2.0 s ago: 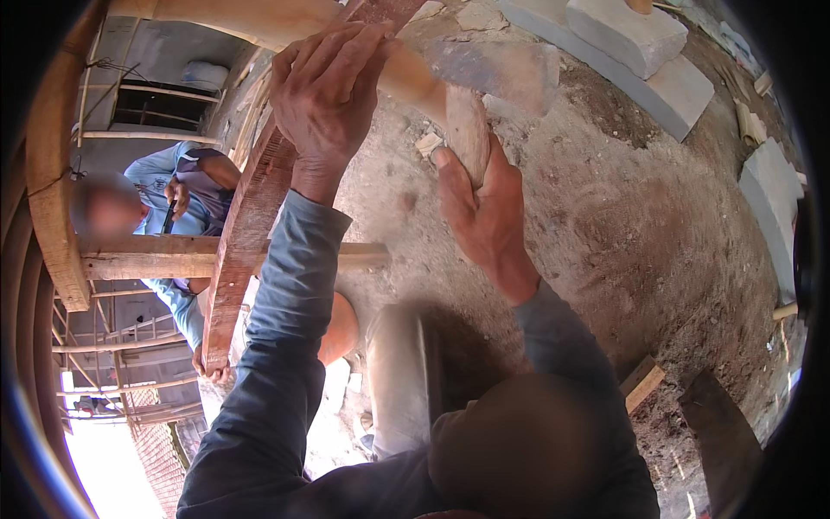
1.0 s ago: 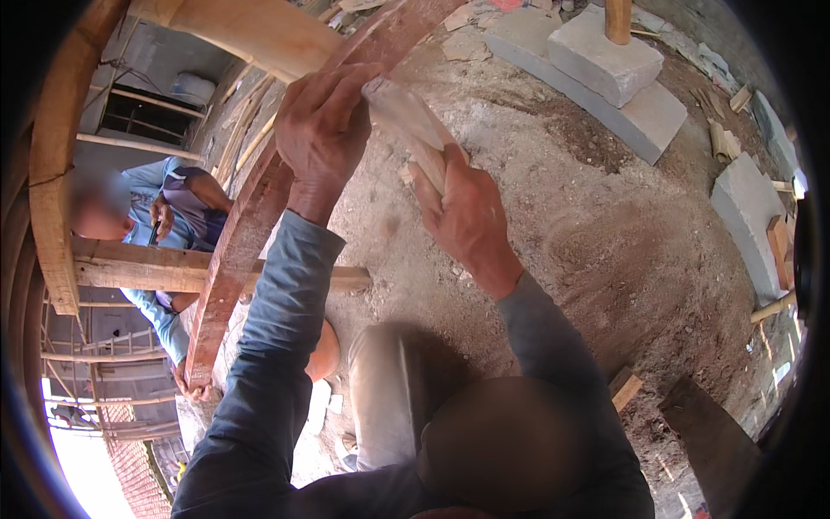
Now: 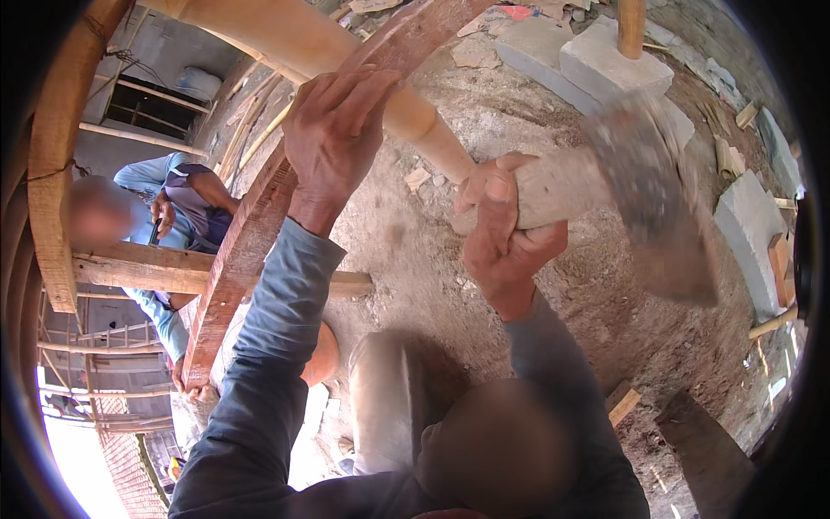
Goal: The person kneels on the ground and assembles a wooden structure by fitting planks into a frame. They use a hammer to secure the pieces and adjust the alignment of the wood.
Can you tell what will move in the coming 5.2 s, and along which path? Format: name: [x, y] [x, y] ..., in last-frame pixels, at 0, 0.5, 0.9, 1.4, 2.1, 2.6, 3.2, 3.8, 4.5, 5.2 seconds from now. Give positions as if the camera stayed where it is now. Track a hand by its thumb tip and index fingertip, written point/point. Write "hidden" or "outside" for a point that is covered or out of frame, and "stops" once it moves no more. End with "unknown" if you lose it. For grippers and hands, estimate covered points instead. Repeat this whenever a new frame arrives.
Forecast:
hatchet with wooden handle: [577, 184] [451, 161] [445, 148] [495, 152] [486, 147] [630, 270] [578, 141] [439, 150] [411, 162] [610, 242]
left hand: [387, 87]/[388, 75] [371, 109]/[332, 63] [372, 115]/[319, 88] [359, 126]/[323, 88] [358, 128]/[324, 87] [364, 127]/[330, 87] [357, 131]/[322, 90] [361, 128]/[328, 87] [362, 129]/[331, 87] [366, 117]/[336, 74]
right hand: [456, 168]/[464, 162] [423, 189]/[439, 186] [422, 173]/[441, 166] [450, 177]/[464, 168] [446, 175]/[457, 161] [517, 190]/[498, 170] [502, 148]/[489, 148] [425, 178]/[429, 184] [546, 197]/[518, 167] [489, 169]/[476, 159]

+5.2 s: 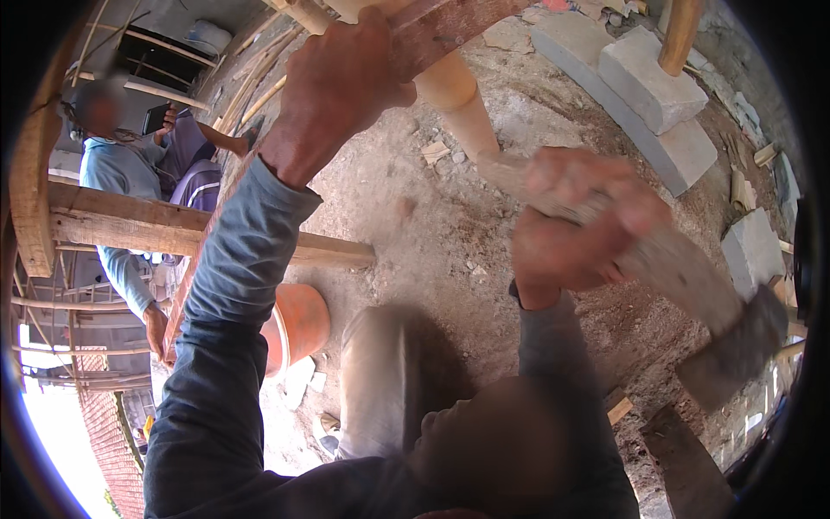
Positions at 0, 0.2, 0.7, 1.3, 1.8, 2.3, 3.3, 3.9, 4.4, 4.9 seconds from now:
hatchet with wooden handle: [674, 266] [585, 148] [680, 286] [600, 147] [687, 294] [471, 129] [669, 278] [562, 130] [701, 246] [550, 133]
left hand: [402, 79]/[375, 28] [392, 89]/[365, 38] [393, 87]/[369, 34] [389, 90]/[368, 38] [396, 86]/[372, 33] [400, 89]/[373, 35] [399, 82]/[373, 28] [393, 88]/[366, 38] [395, 89]/[367, 36] [411, 89]/[371, 34]
right hand: [569, 163]/[547, 148] [520, 153]/[517, 154] [605, 194]/[597, 181] [497, 151]/[497, 165] [604, 188]/[607, 169] [464, 158]/[465, 176] [555, 133]/[541, 129] [503, 139]/[501, 151] [596, 163]/[601, 149] [502, 140]/[501, 143]

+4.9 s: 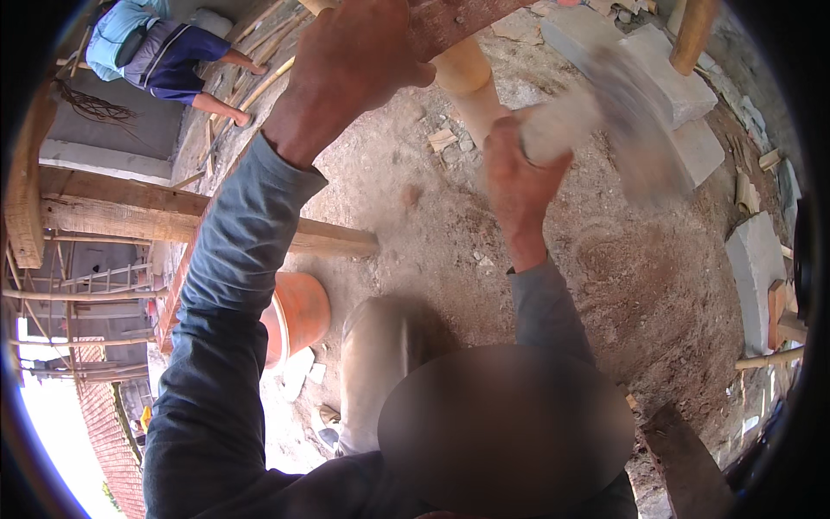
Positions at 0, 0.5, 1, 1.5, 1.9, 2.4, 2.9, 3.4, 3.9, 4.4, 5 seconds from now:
hatchet with wooden handle: [564, 123] [505, 107] [674, 235] [488, 93] [584, 130] [499, 141] [494, 286] [484, 293] [496, 295] [499, 295] [522, 310]
left hand: [421, 74]/[381, 18] [412, 70]/[382, 19] [405, 72]/[379, 17] [407, 69]/[382, 12] [408, 71]/[385, 18] [421, 62]/[378, 14] [170, 318]/[155, 300] [174, 327]/[173, 307] [179, 335]/[180, 300] [147, 347]/[165, 291] [177, 325]/[177, 293]
right hand: [516, 129]/[513, 131] [487, 131]/[485, 125] [530, 118]/[518, 130] [465, 119]/[471, 129] [491, 117]/[492, 118] [463, 171]/[467, 183] [481, 301]/[484, 304] [482, 293]/[483, 305] [498, 284]/[501, 285] [505, 281]/[509, 282] [549, 356]/[570, 341]

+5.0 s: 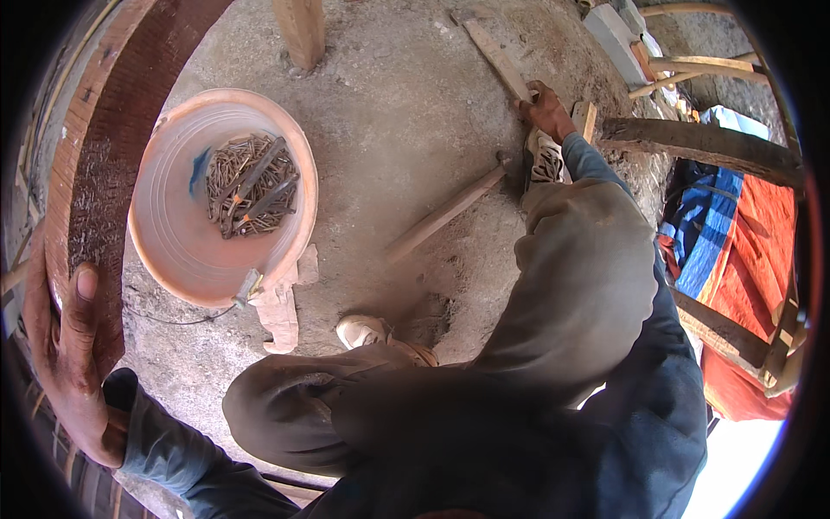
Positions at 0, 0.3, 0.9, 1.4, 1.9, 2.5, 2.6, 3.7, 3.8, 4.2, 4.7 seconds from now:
long pale wooden plank: [585, 121] [585, 121] [585, 121] [585, 121] [526, 255] [583, 198] [593, 197] [583, 126] [585, 120] [564, 83] [580, 111]
left hand: [79, 268]/[56, 237] [74, 242]/[64, 208] [60, 215]/[43, 166] [59, 202]/[56, 169] [56, 190]/[67, 161] [88, 221]/[79, 167] [88, 210]/[72, 162] unknown
right hand: [517, 104]/[522, 91] [548, 159]/[546, 151] [545, 256]/[535, 248] [504, 402]/[497, 398] [490, 366]/[508, 350] [527, 339]/[536, 316] [546, 320]/[558, 297] [695, 198]/[686, 188] [701, 197]/[691, 188] [711, 193]/[704, 180] [696, 209]/[683, 187]

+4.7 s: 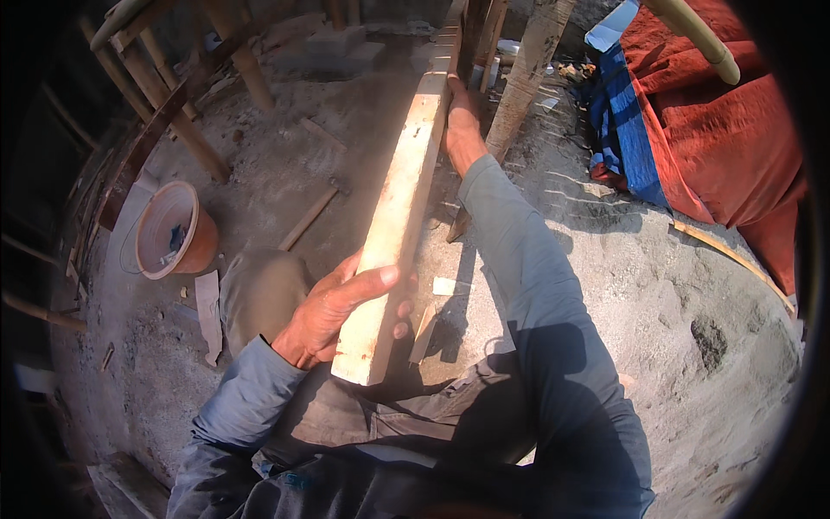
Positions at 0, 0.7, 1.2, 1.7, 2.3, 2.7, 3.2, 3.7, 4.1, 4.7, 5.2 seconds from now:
long pale wooden plank: [423, 130] [247, 209] [237, 242] [322, 144] [393, 147] [388, 143] [389, 132] [396, 127] [425, 155] [507, 145] [532, 165]
left hand: [387, 277]/[402, 251] [137, 421]/[155, 367] [145, 379]/[157, 335] [241, 414]/[258, 357] [416, 354]/[421, 316] [354, 317]/[403, 284] [366, 286]/[418, 269] [362, 290]/[429, 311] [402, 275]/[444, 277] [472, 266]/[479, 238] [452, 293]/[453, 249]
right hand: [443, 77]/[431, 81] [253, 186]/[250, 195] [210, 291]/[211, 293] [389, 85]/[375, 103] [439, 141]/[424, 156] [428, 137]/[429, 143] [418, 129]/[443, 130] [427, 128]/[425, 146] [445, 128]/[435, 148] [477, 105]/[462, 129] [478, 127]/[450, 148]

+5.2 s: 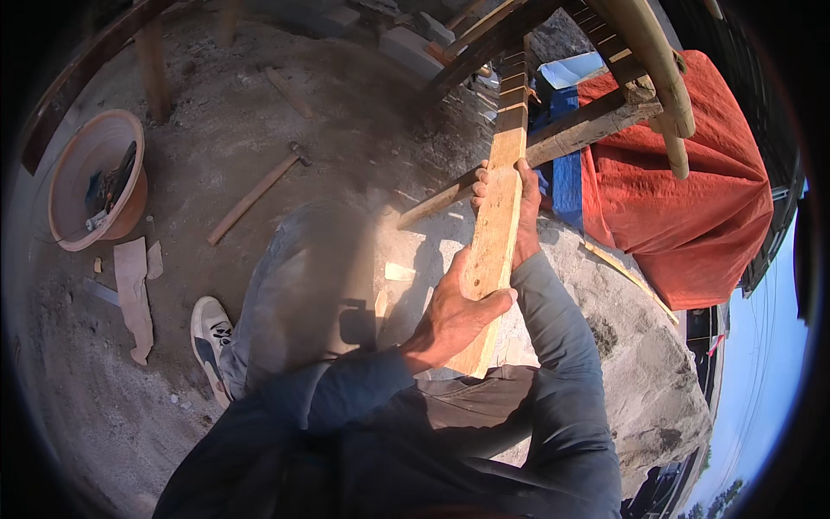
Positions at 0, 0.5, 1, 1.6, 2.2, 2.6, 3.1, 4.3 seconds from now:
long pale wooden plank: [502, 182] [427, 194] [418, 192] [417, 194] [485, 180] [481, 176] [478, 199] [497, 160]
left hand: [510, 293]/[484, 252] [370, 273]/[409, 284] [346, 269]/[401, 272] [354, 276]/[403, 285] [481, 297]/[466, 269] [466, 290]/[462, 265] [482, 287]/[470, 260] [509, 284]/[496, 269]
right hand: [523, 161]/[484, 164] [448, 178]/[420, 176] [412, 185]/[394, 184] [413, 184]/[392, 189] [501, 179]/[469, 180] [481, 176]/[463, 182] [467, 197]/[463, 197] [491, 208]/[487, 202]

